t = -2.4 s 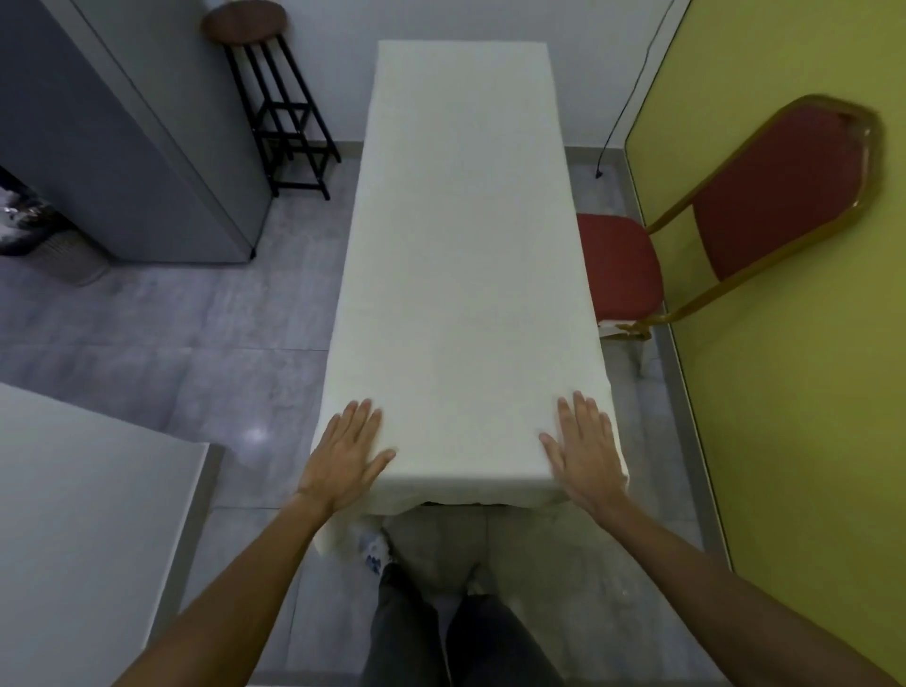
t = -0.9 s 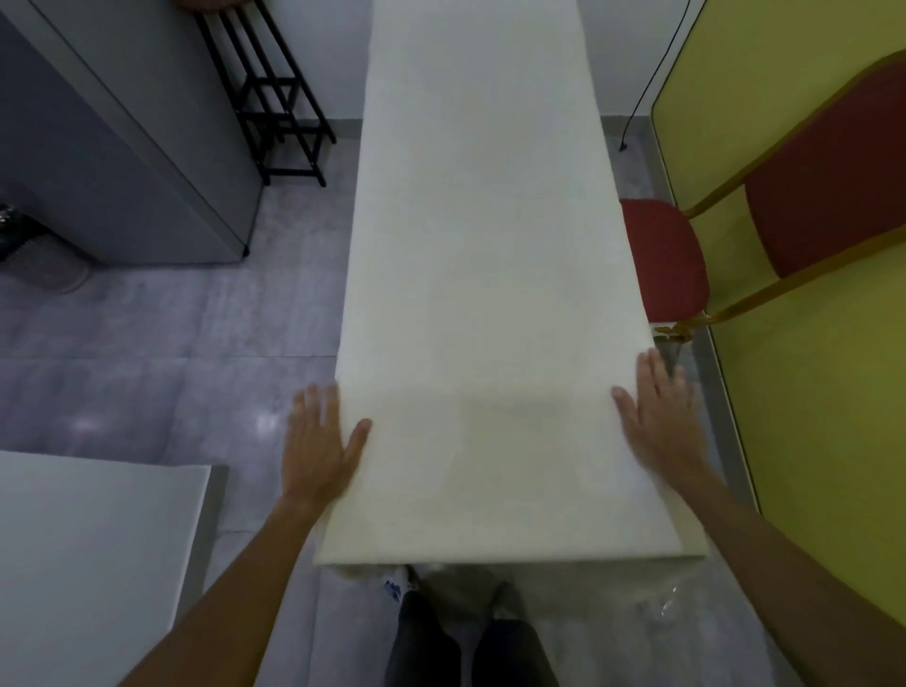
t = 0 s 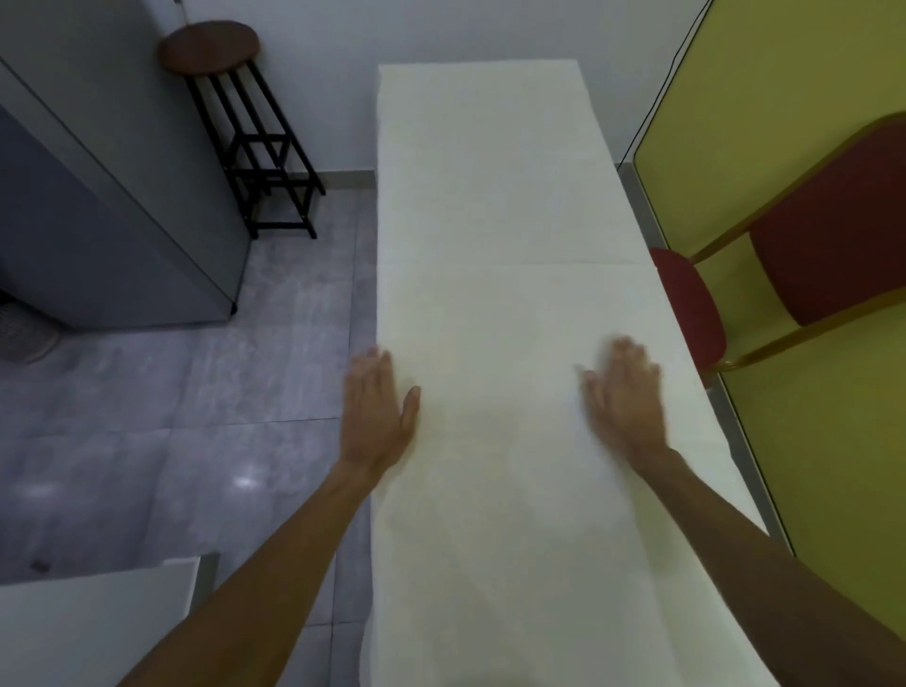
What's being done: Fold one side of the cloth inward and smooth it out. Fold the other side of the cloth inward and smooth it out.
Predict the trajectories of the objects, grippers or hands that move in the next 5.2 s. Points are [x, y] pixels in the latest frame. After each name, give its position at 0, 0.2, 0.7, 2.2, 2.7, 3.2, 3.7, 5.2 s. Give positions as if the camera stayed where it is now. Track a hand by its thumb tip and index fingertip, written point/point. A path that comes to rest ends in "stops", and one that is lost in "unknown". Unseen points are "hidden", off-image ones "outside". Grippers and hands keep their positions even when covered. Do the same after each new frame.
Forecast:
cream tablecloth: [515, 297] [515, 297] [515, 297] [515, 297] [515, 297] [515, 297] [552, 344] [542, 390]
left hand: [412, 390]/[385, 359] [483, 363]/[469, 332] [452, 286]/[430, 265] [525, 582]/[500, 524] [438, 609]/[393, 546] outside/[615, 590] outside/[812, 669] [778, 673]/[792, 650]
right hand: [591, 372]/[621, 352] [509, 363]/[519, 334] [552, 270]/[568, 262] [548, 558]/[566, 504] [796, 579]/[824, 548] [837, 657]/[830, 606] [807, 684]/[801, 670] [708, 625]/[666, 594]

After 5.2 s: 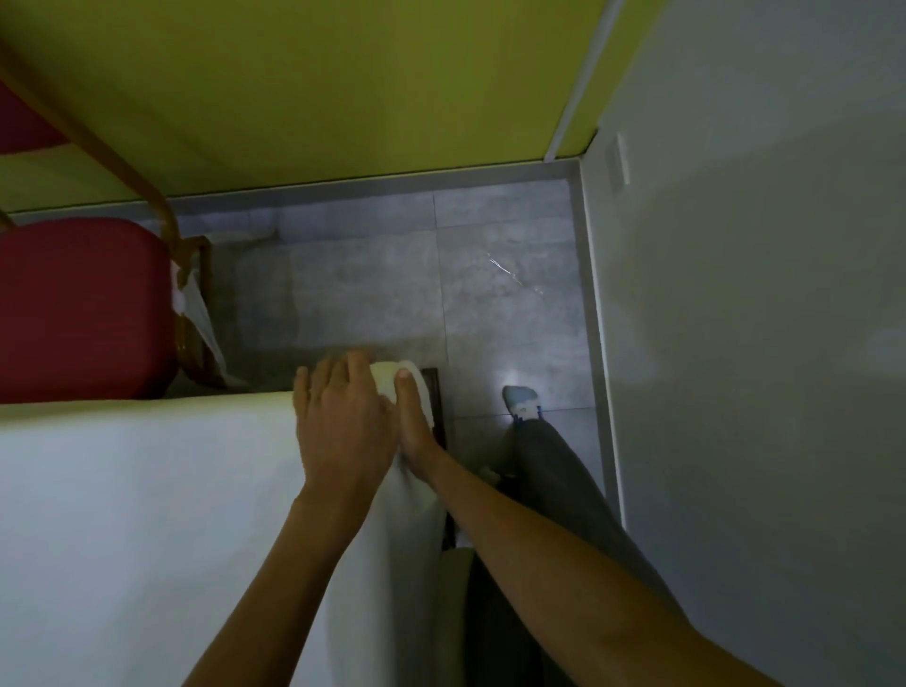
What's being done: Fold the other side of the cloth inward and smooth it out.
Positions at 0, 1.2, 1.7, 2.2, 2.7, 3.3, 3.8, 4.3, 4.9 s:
cream tablecloth: [127, 545] [128, 560] [90, 587] [48, 613] outside outside outside outside outside
left hand: [385, 399]/[363, 380] [380, 415]/[343, 373] [387, 412]/[328, 365] [379, 387]/[263, 402] [376, 397]/[275, 414] [348, 651]/[273, 665] outside outside outside
right hand: [393, 382]/[383, 391] [331, 362]/[328, 362] [265, 348]/[269, 364] [299, 362]/[314, 377] [333, 370]/[347, 383] [298, 518]/[244, 457] outside/[192, 663] outside outside

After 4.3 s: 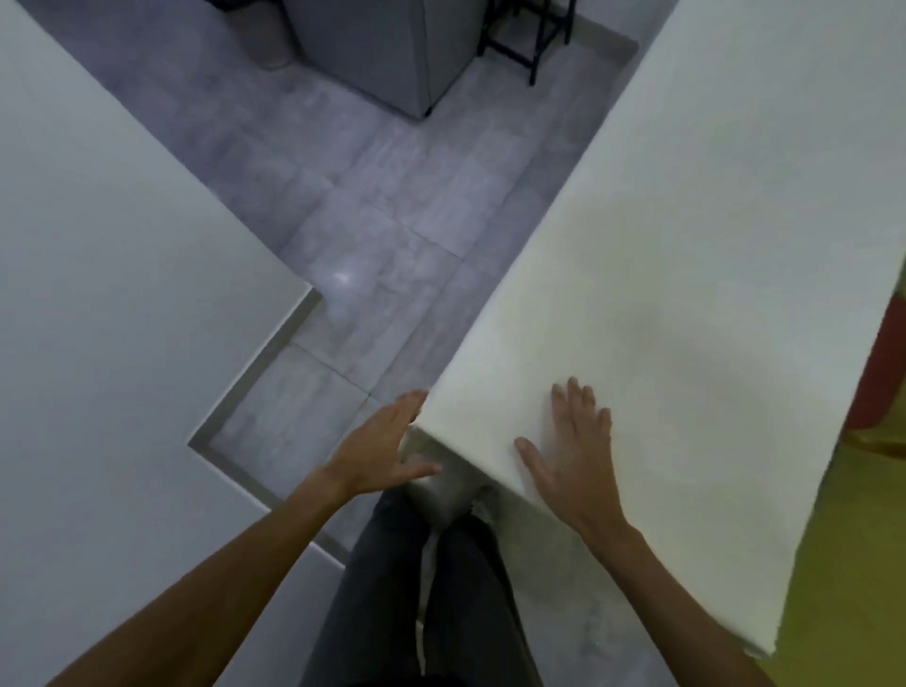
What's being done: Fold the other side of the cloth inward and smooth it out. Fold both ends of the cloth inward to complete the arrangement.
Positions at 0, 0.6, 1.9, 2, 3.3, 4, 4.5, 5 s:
cream tablecloth: [729, 248] [644, 312] [669, 325] [671, 323] [639, 302] [678, 287] [719, 235] [719, 235]
left hand: [442, 459]/[431, 389] [406, 444]/[391, 435] [394, 422]/[402, 400] [400, 417]/[429, 400] [452, 434]/[462, 420] [372, 407]/[373, 390] [482, 412]/[473, 366] [475, 427]/[472, 378]
right hand: [522, 438]/[559, 390] [421, 429]/[426, 417] [419, 436]/[409, 406] [421, 437]/[406, 400] [420, 436]/[413, 426] [420, 447]/[425, 373] [494, 427]/[531, 381] [507, 430]/[553, 401]

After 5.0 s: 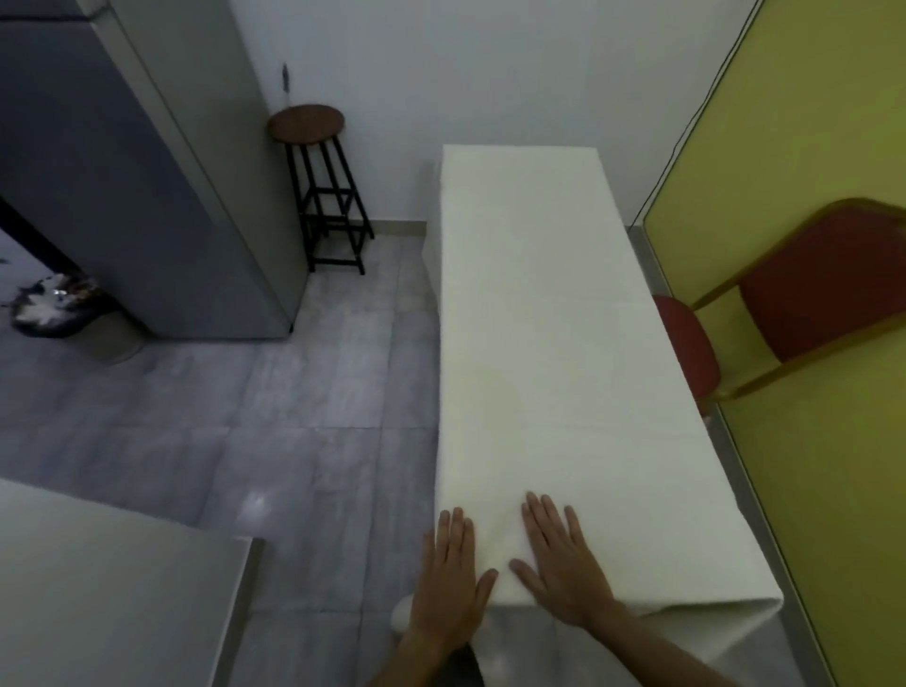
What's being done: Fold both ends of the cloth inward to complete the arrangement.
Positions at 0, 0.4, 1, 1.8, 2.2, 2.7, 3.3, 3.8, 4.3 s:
left hand: [489, 574]/[462, 533] [473, 529]/[484, 487] [496, 453]/[521, 433] [484, 330]/[510, 320] [480, 259]/[492, 255] [479, 288]/[506, 283] [496, 251]/[520, 248] [504, 186]/[522, 182] [557, 187]/[572, 184]
right hand: [513, 558]/[529, 511] [496, 521]/[520, 489] [512, 456]/[545, 450] [493, 373]/[529, 390] [486, 356]/[518, 374] [487, 350]/[520, 367] [503, 290]/[530, 305] [514, 248]/[537, 264] [571, 278]/[598, 302]

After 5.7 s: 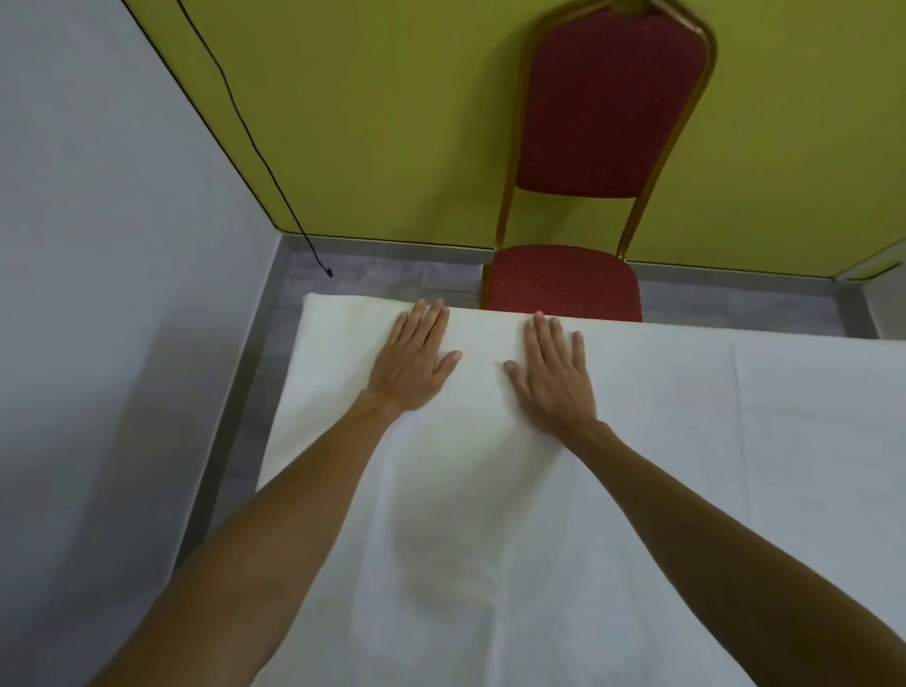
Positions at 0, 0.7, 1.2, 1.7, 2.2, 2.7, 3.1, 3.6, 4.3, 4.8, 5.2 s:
cream tablecloth: [679, 489] [679, 489] [679, 489] [679, 489] [679, 489] [679, 489] [679, 489] [616, 467] [595, 469] [568, 459] [574, 450]
left hand: [454, 351]/[439, 311] [339, 414]/[329, 369] [348, 534]/[334, 479] [394, 661]/[384, 586] [445, 684]/[428, 608] [289, 682]/[266, 608] outside/[213, 606] [225, 668]/[241, 581] [219, 663]/[236, 624] [193, 681]/[210, 669] [220, 678]/[238, 631]
right hand: [511, 363]/[533, 324] [429, 424]/[458, 384] [498, 529]/[531, 478] [450, 609]/[484, 553] [481, 657]/[516, 594] [465, 657]/[514, 593] [285, 603]/[338, 538] [228, 531]/[267, 480] [221, 538]/[259, 481] [216, 667]/[244, 620] [237, 664]/[231, 633]

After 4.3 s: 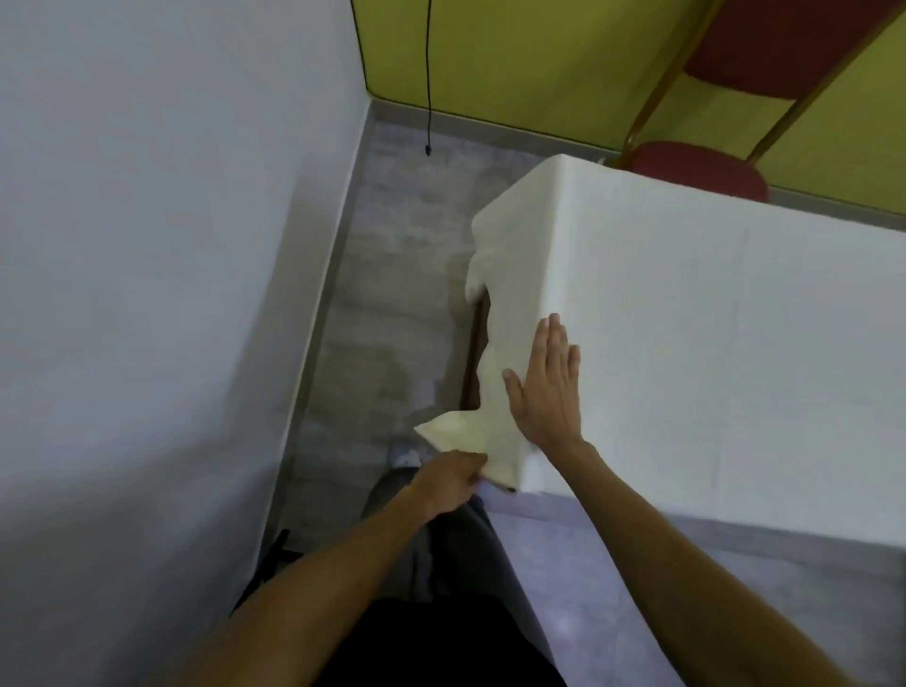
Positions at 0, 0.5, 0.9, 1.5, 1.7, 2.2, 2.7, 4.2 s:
cream tablecloth: [736, 357] [706, 349] [700, 342] [656, 333] [652, 333] [658, 334] [679, 334] [666, 337]
left hand: [486, 467]/[477, 444] [461, 478]/[461, 474] [433, 488]/[443, 456] [364, 450]/[379, 430] [345, 450]/[361, 422] [415, 477]/[415, 430] [473, 489]/[473, 450] [489, 377]/[459, 375]
right hand: [509, 367]/[544, 323] [493, 467]/[501, 438] [502, 468]/[494, 446] [504, 459]/[493, 448] [499, 456]/[491, 448] [491, 458]/[497, 449] [500, 463]/[510, 452] [487, 447]/[499, 455]

